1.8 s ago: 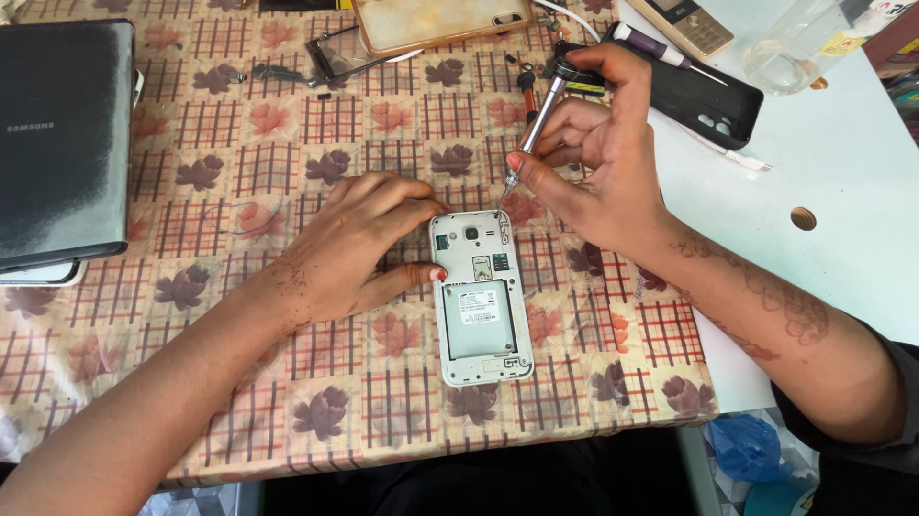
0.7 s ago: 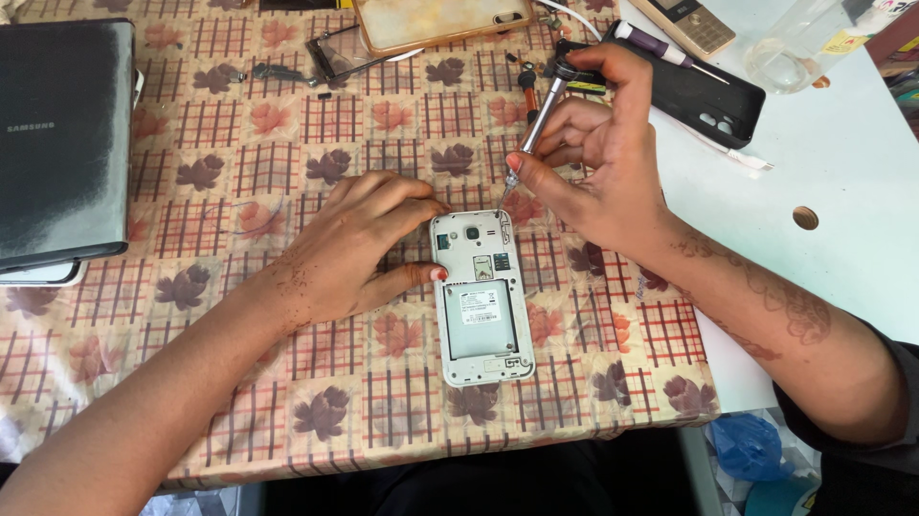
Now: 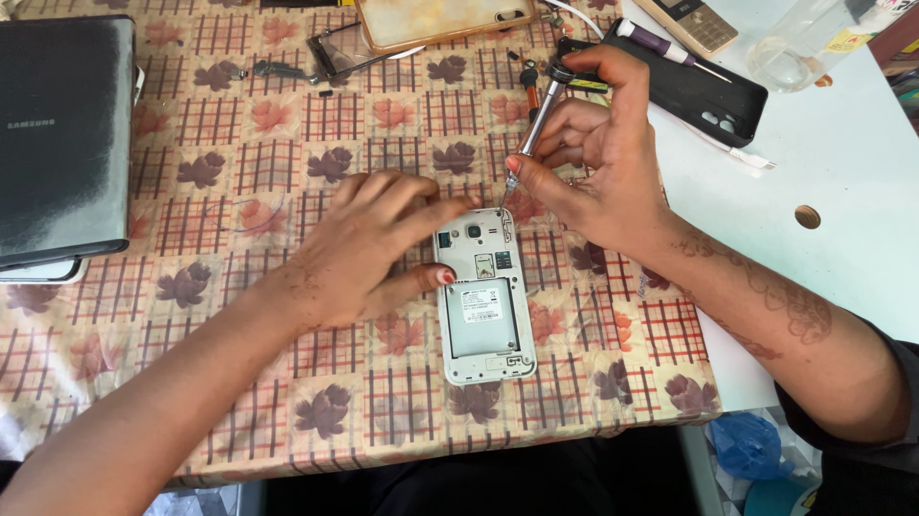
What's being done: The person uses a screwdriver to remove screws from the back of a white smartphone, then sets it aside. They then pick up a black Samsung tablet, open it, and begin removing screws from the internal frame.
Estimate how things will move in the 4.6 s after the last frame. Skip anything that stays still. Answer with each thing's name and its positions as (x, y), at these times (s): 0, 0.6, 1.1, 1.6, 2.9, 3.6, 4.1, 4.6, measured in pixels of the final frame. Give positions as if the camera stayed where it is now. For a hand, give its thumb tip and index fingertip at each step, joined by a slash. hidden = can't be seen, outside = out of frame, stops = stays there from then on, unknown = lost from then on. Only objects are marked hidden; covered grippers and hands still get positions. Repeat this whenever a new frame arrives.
silver precision screwdriver: (536, 132) (545, 119) (533, 134) (524, 151) (518, 157) (532, 145) (526, 144) (530, 138)
left hand: (446, 278)/(468, 207) (472, 282)/(490, 222) (477, 289)/(487, 215) (471, 285)/(481, 214) (450, 286)/(460, 214) stops
right hand: (520, 160)/(572, 71) (524, 149)/(591, 63) (521, 165)/(572, 78) (508, 190)/(543, 109) (511, 182)/(538, 103) (506, 189)/(558, 82) (510, 192)/(554, 90) (512, 173)/(563, 76)

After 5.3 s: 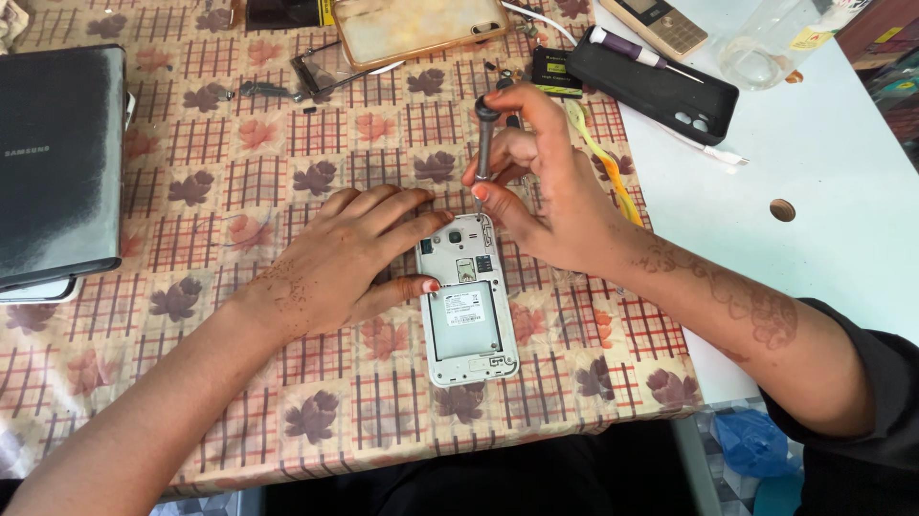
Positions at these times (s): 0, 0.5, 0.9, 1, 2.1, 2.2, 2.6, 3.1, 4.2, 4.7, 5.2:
silver precision screwdriver: (484, 155) (486, 182) (479, 191) (478, 171) (491, 166) (499, 163) (484, 165) (494, 163) (490, 169) (509, 147) (507, 148)
right hand: (473, 191)/(500, 102) (477, 200)/(493, 152) (467, 230)/(490, 152) (467, 210)/(490, 128) (494, 187)/(520, 128) (489, 181)/(518, 122) (481, 199)/(512, 117) (485, 189)/(515, 115) (476, 213)/(510, 123) (486, 175)/(539, 84) (483, 179)/(539, 83)

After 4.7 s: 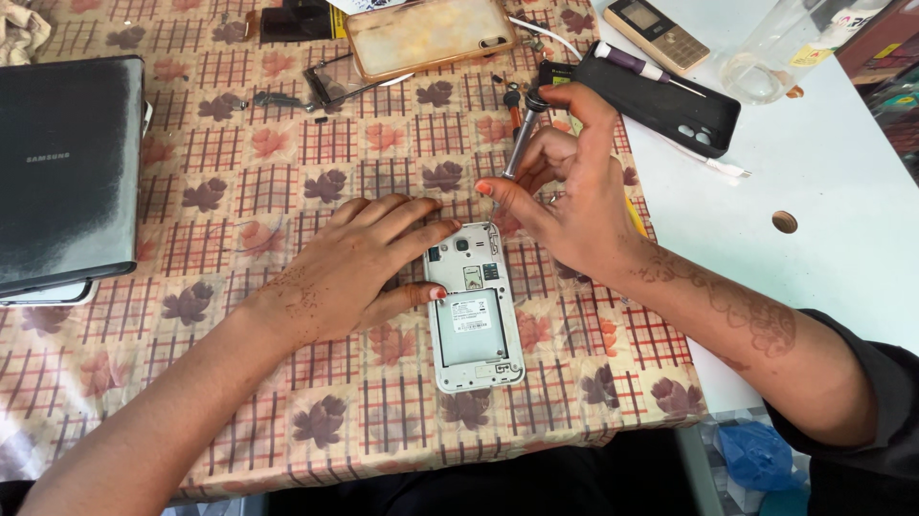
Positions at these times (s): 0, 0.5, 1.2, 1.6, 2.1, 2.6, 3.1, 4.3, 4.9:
silver precision screwdriver: (515, 155) (514, 155) (493, 188) (494, 193) (491, 202) (490, 210) (513, 158) (494, 170) (502, 183)
left hand: (436, 296)/(448, 227) (437, 293)/(438, 210) (439, 280)/(445, 258) (434, 276)/(436, 258) (435, 277)/(436, 262) (436, 282)/(437, 252) (460, 296)/(468, 229) (462, 299)/(465, 236) (464, 300)/(467, 239)
right hand: (492, 182)/(546, 93) (490, 185)/(546, 92) (487, 210)/(529, 128) (490, 214)/(535, 136) (487, 221)/(521, 144) (486, 223)/(523, 165) (514, 180)/(531, 92) (498, 195)/(498, 108) (499, 204)/(520, 130)

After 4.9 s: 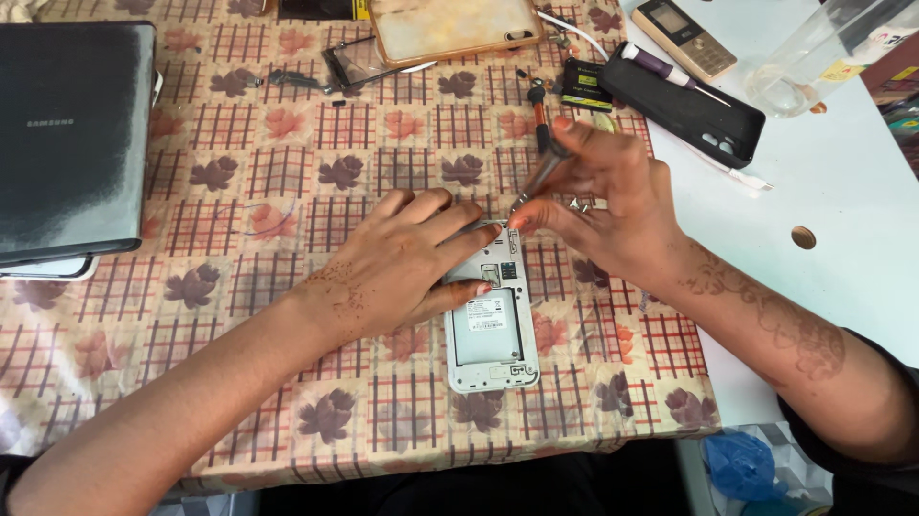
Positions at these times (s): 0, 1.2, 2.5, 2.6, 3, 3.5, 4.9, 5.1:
white smartphone with exposed back: (490, 305) (491, 308) (485, 311) (482, 313) (471, 299) (469, 295) (841, 225) (847, 229)
silver precision screwdriver: (534, 182) (545, 161) (552, 188) (538, 209) (539, 216) (540, 212) (898, 118) (904, 139)
left hand: (482, 298)/(487, 236) (480, 301)/(490, 232) (461, 308)/(449, 220) (457, 311)/(445, 227) (455, 296)/(450, 205) (440, 239)/(451, 224) (170, 133)/outside (172, 131)/outside
right hand: (527, 203)/(562, 128) (521, 186)/(569, 101) (530, 218)/(525, 126) (496, 280)/(505, 143) (502, 278)/(494, 188) (504, 265)/(514, 190) (832, 167)/(864, 121) (849, 180)/(887, 137)

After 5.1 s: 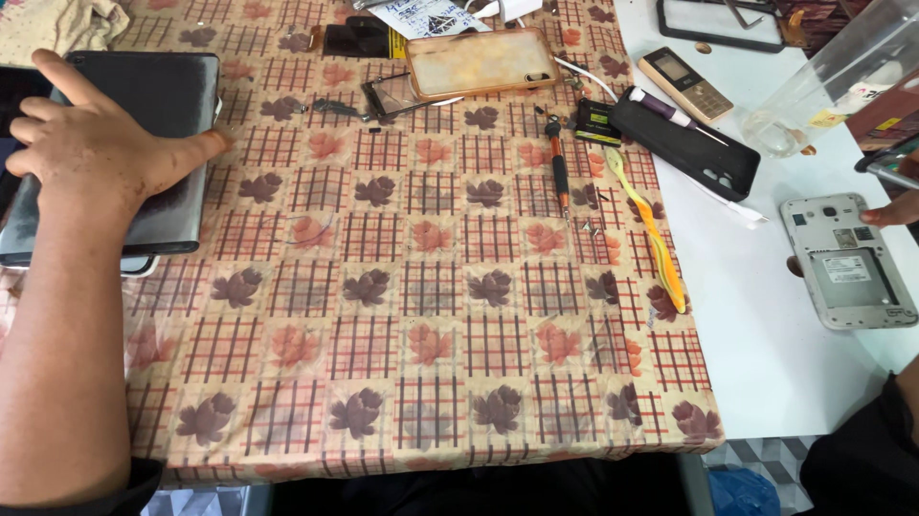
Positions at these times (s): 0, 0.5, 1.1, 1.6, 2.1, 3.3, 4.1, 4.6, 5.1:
silver precision screwdriver: (897, 178) (875, 184) (641, 188) (622, 219) (587, 208) (652, 224) stops
black Samsung tablet: (122, 149) (117, 152) (160, 139) (355, 248) (423, 297) (477, 278) (483, 260) stops
dark gray Samsung tablet back cover: (122, 149) (117, 152) (161, 139) (356, 248) (424, 297) (480, 277) (487, 259) stops
left hand: (218, 147)/(37, 56) (210, 149)/(24, 63) (233, 132)/(58, 59) (426, 295)/(334, 169) (479, 312)/(391, 198) (426, 253)/(417, 204) (409, 208)/(417, 200) (400, 192)/(413, 190) (429, 215)/(442, 170)
right hand: (847, 214)/(881, 176) (823, 232)/(870, 202) (631, 187)/(629, 198) (603, 209)/(633, 213) (542, 260)/(550, 256) (517, 327)/(553, 238) (511, 395)/(536, 288) (515, 393)/(540, 295) (513, 385)/(536, 294)

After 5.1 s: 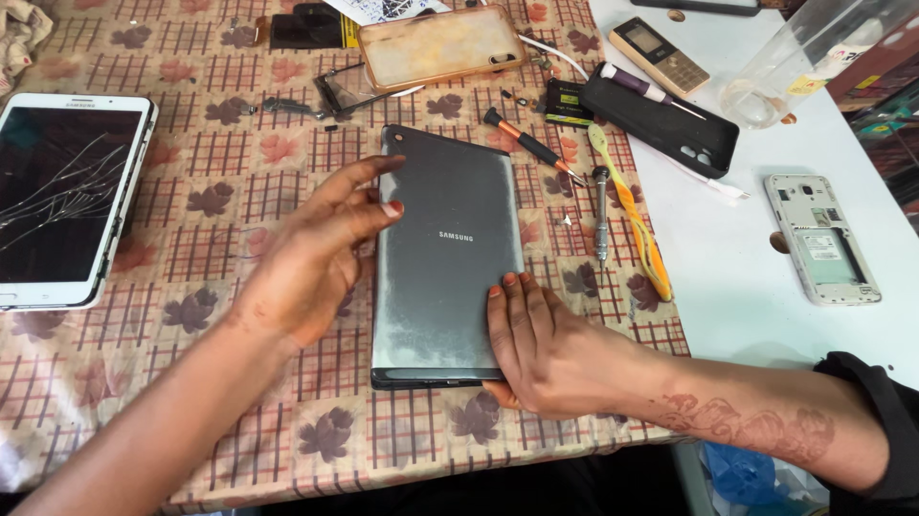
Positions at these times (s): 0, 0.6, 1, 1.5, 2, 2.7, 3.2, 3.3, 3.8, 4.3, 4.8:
silver precision screwdriver: (602, 219) (602, 219) (602, 219) (602, 219) (602, 219) (602, 219) (602, 219) (602, 219) (602, 219) (600, 193) (598, 111)
black Samsung tablet: (451, 257) (448, 271) (450, 271) (426, 325) (452, 270) (476, 267) (479, 271) stops
dark gray Samsung tablet back cover: (451, 252) (516, 143) (591, 142) (465, 198) (284, 212) (319, 285) (326, 286) stops
left hand: (383, 215)/(398, 167) (374, 226)/(369, 196) (382, 216)/(380, 206) (378, 193)/(328, 123) (219, 151)/(219, 101) (275, 227)/(235, 166) (274, 221)/(250, 170) (275, 221)/(250, 171) (279, 226)/(249, 169) (335, 228)/(279, 121) (427, 313)/(416, 182)
right hand: (485, 383)/(504, 289) (569, 258)/(577, 190) (611, 213)/(607, 171) (514, 398)/(475, 316) (509, 411)/(442, 283) (533, 384)/(466, 278) (545, 397)/(467, 299) (545, 400)/(469, 299) (555, 243)/(555, 177) (600, 220)/(612, 132) (560, 140)/(625, 41)

